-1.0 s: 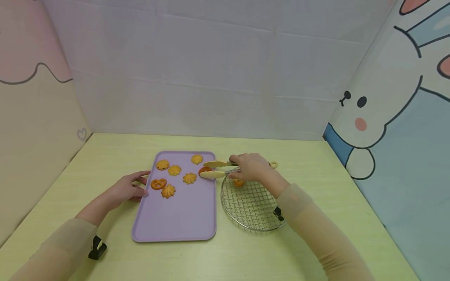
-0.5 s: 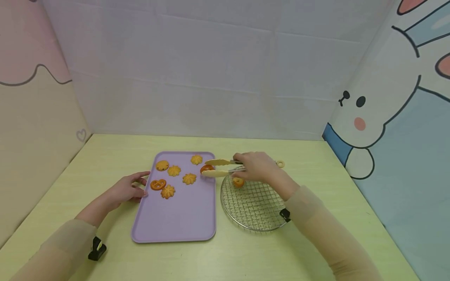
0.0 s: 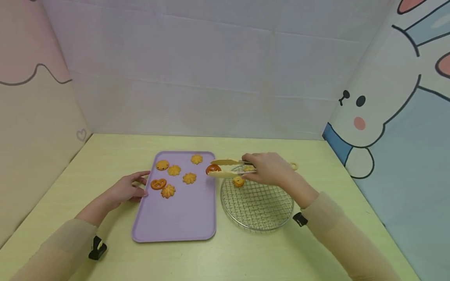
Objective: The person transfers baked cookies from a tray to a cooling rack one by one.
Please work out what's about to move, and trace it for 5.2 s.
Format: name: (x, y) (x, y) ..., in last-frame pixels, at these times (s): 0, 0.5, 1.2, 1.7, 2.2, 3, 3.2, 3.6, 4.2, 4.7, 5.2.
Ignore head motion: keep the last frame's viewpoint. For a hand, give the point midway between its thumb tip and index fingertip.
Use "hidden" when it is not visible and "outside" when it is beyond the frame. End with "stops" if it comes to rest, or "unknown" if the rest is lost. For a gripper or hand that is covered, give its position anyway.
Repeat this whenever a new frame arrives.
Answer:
yellow-tipped metal tongs: (243, 168) (252, 174) (263, 187) (263, 193) (264, 193) (263, 182) (260, 178) (248, 173) (230, 171) (220, 174) (219, 175)
brown pretzel-shaped cookie: (213, 169) (221, 175) (232, 187) (232, 191) stops
right hand: (241, 169) (251, 177) (262, 191) (262, 194) (262, 195) (261, 185) (257, 181) (245, 176) (227, 173) (217, 176) (215, 177)

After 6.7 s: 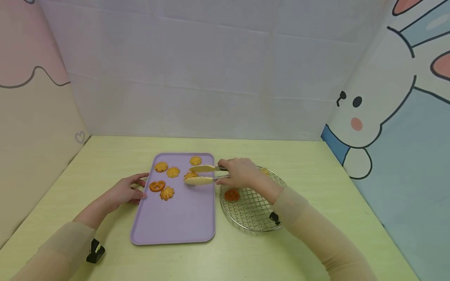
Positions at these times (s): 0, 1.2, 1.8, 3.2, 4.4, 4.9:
yellow-tipped metal tongs: (219, 173) (241, 164) (258, 166) (281, 186) (280, 193) (282, 190)
golden flower-shaped cookie: (191, 176) (209, 166) (222, 165) (246, 186) (247, 194) (246, 195)
right hand: (216, 175) (239, 167) (256, 168) (280, 189) stops

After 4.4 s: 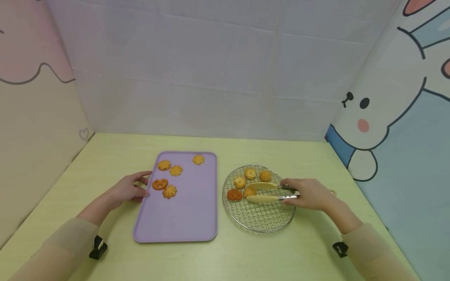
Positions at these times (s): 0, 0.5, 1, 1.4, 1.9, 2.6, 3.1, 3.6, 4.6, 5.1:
yellow-tipped metal tongs: (283, 193) (285, 190) (284, 185) (280, 182) (261, 179) (225, 187) (209, 191) (199, 198) stops
right hand: (280, 195) (281, 192) (282, 187) (277, 183) (257, 181) (223, 188) (206, 193) (197, 201) stops

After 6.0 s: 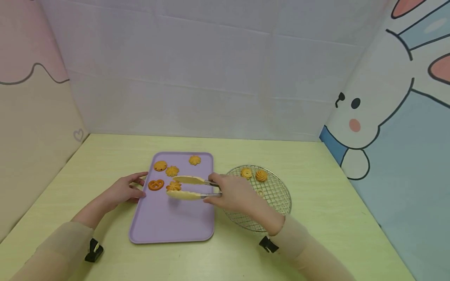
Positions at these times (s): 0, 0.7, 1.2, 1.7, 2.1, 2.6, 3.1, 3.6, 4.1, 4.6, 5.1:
yellow-tipped metal tongs: (207, 190) (224, 185) (248, 179) (268, 178) (281, 179) (293, 183) (294, 183) (293, 185) (295, 179) (285, 171) (269, 161)
golden ridged swirl cookie: (174, 187) (187, 190) (206, 188) (228, 189) (243, 188) (257, 188) (261, 189) stops
right hand: (205, 192) (223, 187) (244, 182) (264, 179) (279, 180) (291, 183) (292, 185) (291, 186) (292, 181) (283, 172) (266, 163)

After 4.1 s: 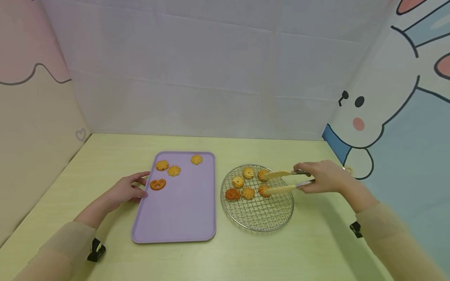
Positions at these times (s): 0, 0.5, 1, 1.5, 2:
yellow-tipped metal tongs: (298, 179) (289, 170) (272, 161) (258, 152) hidden
right hand: (296, 180) (286, 172) (269, 163) (255, 154) unknown

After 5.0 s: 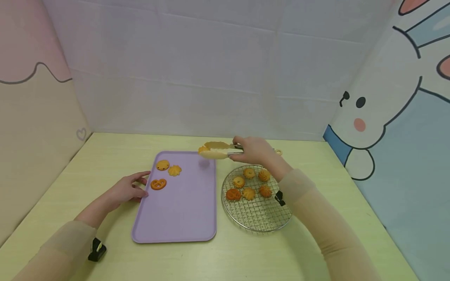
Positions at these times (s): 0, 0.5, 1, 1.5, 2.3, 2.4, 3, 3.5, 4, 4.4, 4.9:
yellow-tipped metal tongs: (233, 149) (242, 147) (256, 148) (269, 156) (282, 183) (284, 188) (280, 202) (278, 203) (278, 204) (278, 198) (274, 190)
yellow scalloped cookie: (204, 150) (209, 148) (219, 148) (230, 155) (240, 184) (242, 190) (242, 207) stops
right hand: (230, 151) (239, 149) (253, 150) (266, 158) (280, 185) (280, 188) (276, 203) (273, 204) (272, 204) (274, 199) (270, 190)

